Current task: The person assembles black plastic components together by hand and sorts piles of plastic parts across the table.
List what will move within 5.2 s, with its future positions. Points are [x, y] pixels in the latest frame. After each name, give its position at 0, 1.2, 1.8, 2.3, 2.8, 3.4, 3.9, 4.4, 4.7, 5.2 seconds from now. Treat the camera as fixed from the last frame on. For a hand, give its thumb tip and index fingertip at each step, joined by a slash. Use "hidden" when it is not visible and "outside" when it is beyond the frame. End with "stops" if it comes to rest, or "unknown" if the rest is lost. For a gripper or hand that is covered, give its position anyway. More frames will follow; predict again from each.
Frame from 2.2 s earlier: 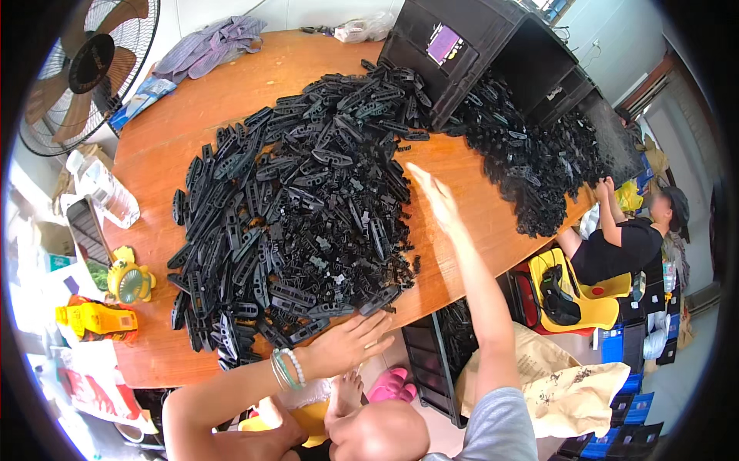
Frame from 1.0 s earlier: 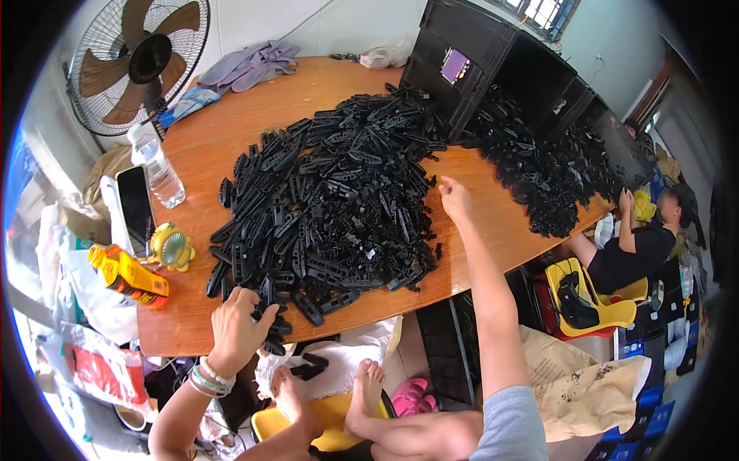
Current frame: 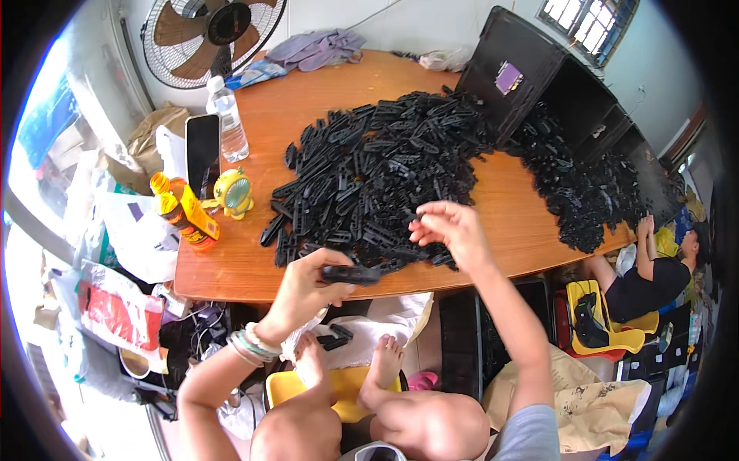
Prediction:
white woven sack: [369, 328] [369, 328] [362, 340] [352, 332] [356, 329] [355, 331] [347, 341] [343, 341] [350, 334] [337, 315]
black plastic housing: [350, 274] [367, 307] hidden hidden hidden hidden hidden hidden hidden hidden
left hand: [351, 287]/[347, 265] [364, 316]/[369, 296] [331, 318]/[328, 305] [301, 334]/[301, 317] [281, 326]/[286, 311] [298, 330]/[303, 318] [302, 374]/[299, 356] [290, 368]/[290, 361] [330, 312]/[322, 305] [303, 310]/[312, 289]
right hand: [425, 216]/[416, 211] [379, 315]/[377, 300] [384, 316]/[382, 312] [393, 316]/[391, 314] [425, 304]/[426, 301] [398, 307]/[405, 291] [411, 352]/[411, 352] [372, 334]/[380, 328] [409, 308]/[407, 301] [367, 255]/[369, 251]

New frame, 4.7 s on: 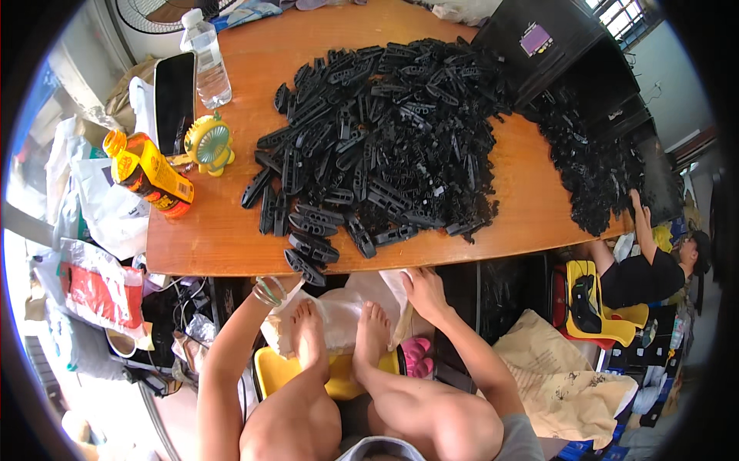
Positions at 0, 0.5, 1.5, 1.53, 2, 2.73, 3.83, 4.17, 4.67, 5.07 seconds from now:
white woven sack: [344, 309] [326, 318] stops
black plastic housing: [305, 267] [304, 267] [307, 274] [304, 273] [342, 252] [362, 285] [355, 301] hidden hidden hidden
black plastic housing: [314, 247] [314, 247] [314, 247] [314, 247] [314, 247] [314, 247] [314, 247] [318, 244] [263, 241] [258, 254]
small black plastic insert: hidden hidden hidden hidden [387, 226] [376, 283] hidden hidden hidden hidden
small black plastic insert: hidden hidden hidden hidden hidden hidden hidden hidden [296, 258] [316, 233]
left hand: [320, 278]/[310, 270] [290, 284]/[300, 260] [287, 285]/[300, 275] [286, 284]/[296, 272] [324, 258]/[335, 246] [357, 303]/[349, 270] [321, 308]/[322, 293] [299, 256]/[311, 237] [260, 261]/[252, 244] [261, 264]/[252, 247]
right hand: [407, 275]/[405, 267] [365, 218]/[368, 213] [366, 215]/[368, 208] [366, 213]/[368, 206] [391, 231]/[392, 222] [383, 287]/[384, 273] [362, 311]/[360, 292] [325, 274]/[322, 260] [303, 262]/[299, 249] [318, 239]/[316, 218]

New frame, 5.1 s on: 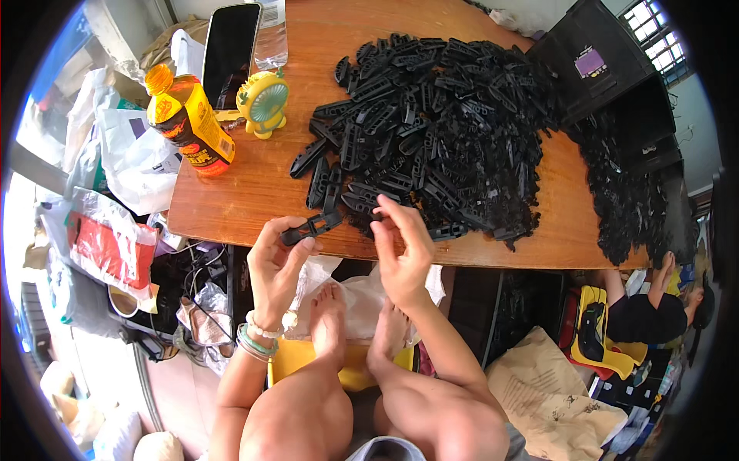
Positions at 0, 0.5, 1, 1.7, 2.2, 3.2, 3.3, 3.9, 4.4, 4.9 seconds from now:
black plastic housing: [312, 227] [367, 264] [376, 280] hidden hidden hidden hidden hidden hidden hidden
black plastic housing: [363, 204] [363, 204] [363, 204] [369, 209] [376, 198] [387, 258] [383, 261] [380, 278] hidden hidden
black plastic housing: [333, 188] [333, 188] [333, 188] [333, 188] [333, 188] [333, 188] [333, 188] [333, 188] [329, 195] [326, 218]
small black plastic insert: [376, 216] [384, 257] hidden hidden hidden hidden hidden hidden hidden hidden
small black plastic insert: hidden hidden [380, 236] [367, 237] [411, 242] [407, 258] [398, 262] hidden hidden hidden
left hand: [310, 239]/[302, 220] [363, 274]/[358, 250] [371, 289]/[367, 274] [354, 212]/[361, 201] [359, 203]/[362, 190] [385, 271]/[386, 248] [383, 274]/[387, 254] [335, 230]/[332, 217] [321, 206]/[312, 193] [317, 234]/[308, 221]
right hand: [377, 222]/[380, 200] [393, 265]/[396, 249] [386, 290]/[386, 269] [370, 242]/[373, 230] [416, 248]/[418, 233] [417, 262]/[420, 250] [411, 267]/[414, 253] [385, 265]/[387, 251] [357, 236]/[358, 219] [360, 246]/[356, 233]

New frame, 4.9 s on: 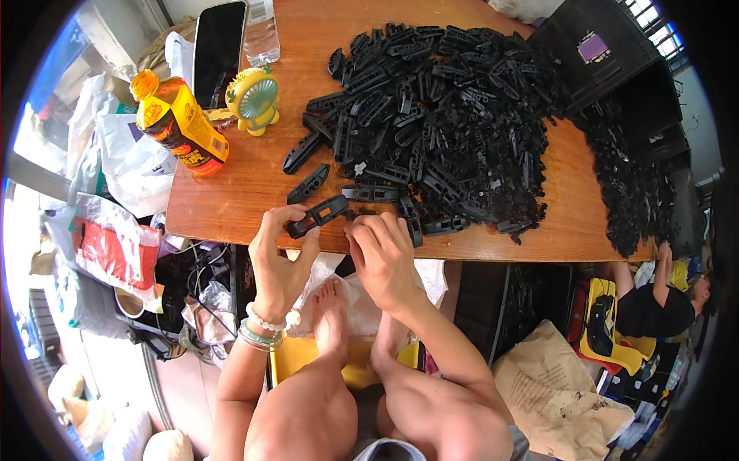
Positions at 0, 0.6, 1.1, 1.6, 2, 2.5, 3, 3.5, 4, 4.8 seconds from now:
black plastic housing: [318, 216] [373, 254] [372, 270] [372, 268] [384, 289] hidden hidden hidden hidden hidden
black plastic housing: [307, 184] [307, 184] [307, 184] [307, 184] [307, 184] [309, 203] [376, 245] [374, 257] [371, 260] hidden
black plastic housing: [369, 194] [369, 194] [369, 194] [369, 194] [369, 194] [369, 194] [369, 194] [369, 194] [369, 194] [336, 194]
small black plastic insert: [351, 219] [392, 248] [385, 270] hidden hidden hidden hidden hidden hidden hidden
small black plastic insert: hidden hidden hidden hidden [347, 214] [352, 214] [403, 242] [388, 254] hidden hidden
left hand: [310, 232]/[300, 219] [369, 272]/[362, 250] [375, 282]/[364, 254] [368, 280]/[358, 259] [332, 261]/[324, 242] [291, 214]/[293, 205] [361, 257]/[356, 235] [378, 267]/[365, 233] [369, 269]/[357, 249] [323, 211]/[319, 195]
right hand: [355, 242]/[350, 230] [400, 259]/[401, 243] [395, 270]/[396, 261] [386, 278]/[390, 257] [394, 284]/[397, 263] [359, 221]/[358, 212] [413, 249]/[413, 231] [397, 253]/[395, 240] [385, 270]/[390, 250] [370, 213]/[371, 206]

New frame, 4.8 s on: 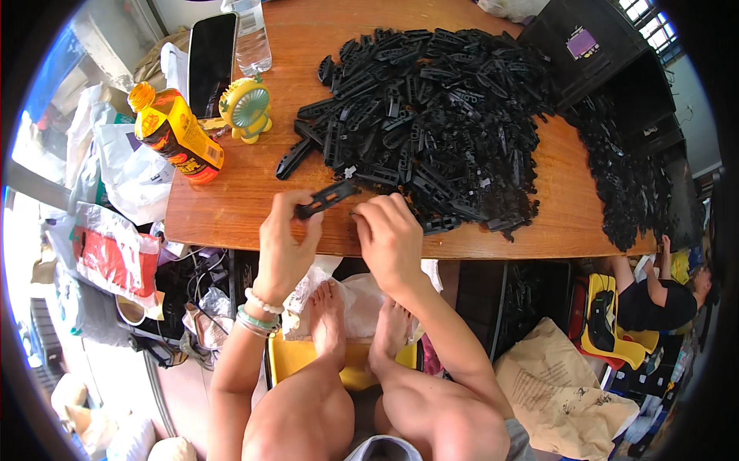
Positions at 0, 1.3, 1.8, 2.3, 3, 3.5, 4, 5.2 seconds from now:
black plastic housing: [326, 198] [361, 269] hidden hidden hidden hidden hidden hidden
black plastic housing: hidden hidden hidden [339, 222] [368, 255] [360, 265] [374, 278] hidden
black plastic housing: hidden hidden hidden [375, 178] [375, 178] [375, 178] [381, 184] [371, 240]
small black plastic insert: hidden [345, 194] [335, 181] [376, 234] [385, 249] hidden hidden hidden
left hand: [315, 215]/[310, 200] [352, 268]/[353, 244] [309, 175]/[328, 149] [321, 233]/[318, 209] [362, 272]/[353, 249] [357, 274]/[347, 256] [371, 197]/[379, 176] [368, 253]/[359, 232]
right hand: [361, 216]/[362, 209] [380, 281]/[381, 259] [342, 203]/[336, 189] [387, 231]/[384, 212] [392, 250]/[396, 243] [374, 275]/[377, 249] [406, 256]/[405, 244] [396, 244]/[398, 231]

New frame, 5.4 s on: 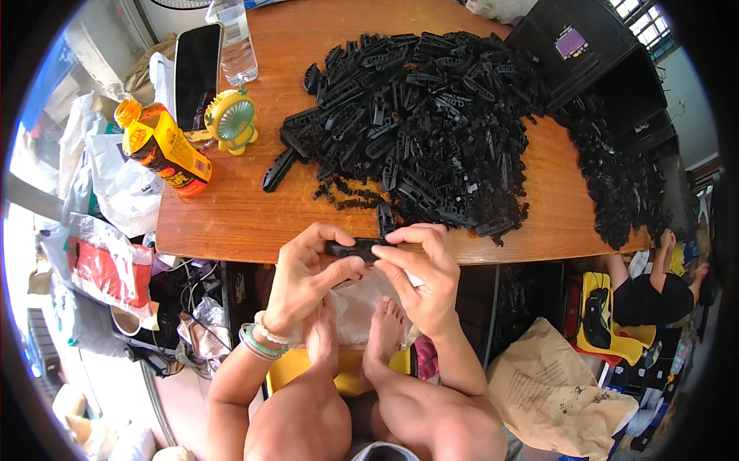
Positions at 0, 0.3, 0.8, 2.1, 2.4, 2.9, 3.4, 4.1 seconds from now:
black plastic housing: [358, 249] [368, 282] hidden hidden hidden hidden hidden hidden
black plastic housing: hidden hidden hidden [355, 262] [352, 262] [361, 305] hidden hidden
black plastic housing: [278, 171] [278, 171] [278, 171] [278, 171] [278, 171] [278, 171] [280, 188] [338, 261]
left hand: [357, 264]/[347, 244] [368, 296]/[362, 275] [354, 168]/[356, 142] [365, 278]/[356, 244] [359, 271]/[350, 252] [328, 276]/[333, 246] [282, 201]/[278, 185] [337, 269]/[332, 247]
right hand: [378, 262]/[379, 244] [381, 294]/[383, 271] [371, 209]/[370, 198] [382, 258]/[380, 244] [380, 263]/[381, 245] [371, 305]/[367, 287] [352, 209]/[347, 201] [365, 261]/[364, 253]

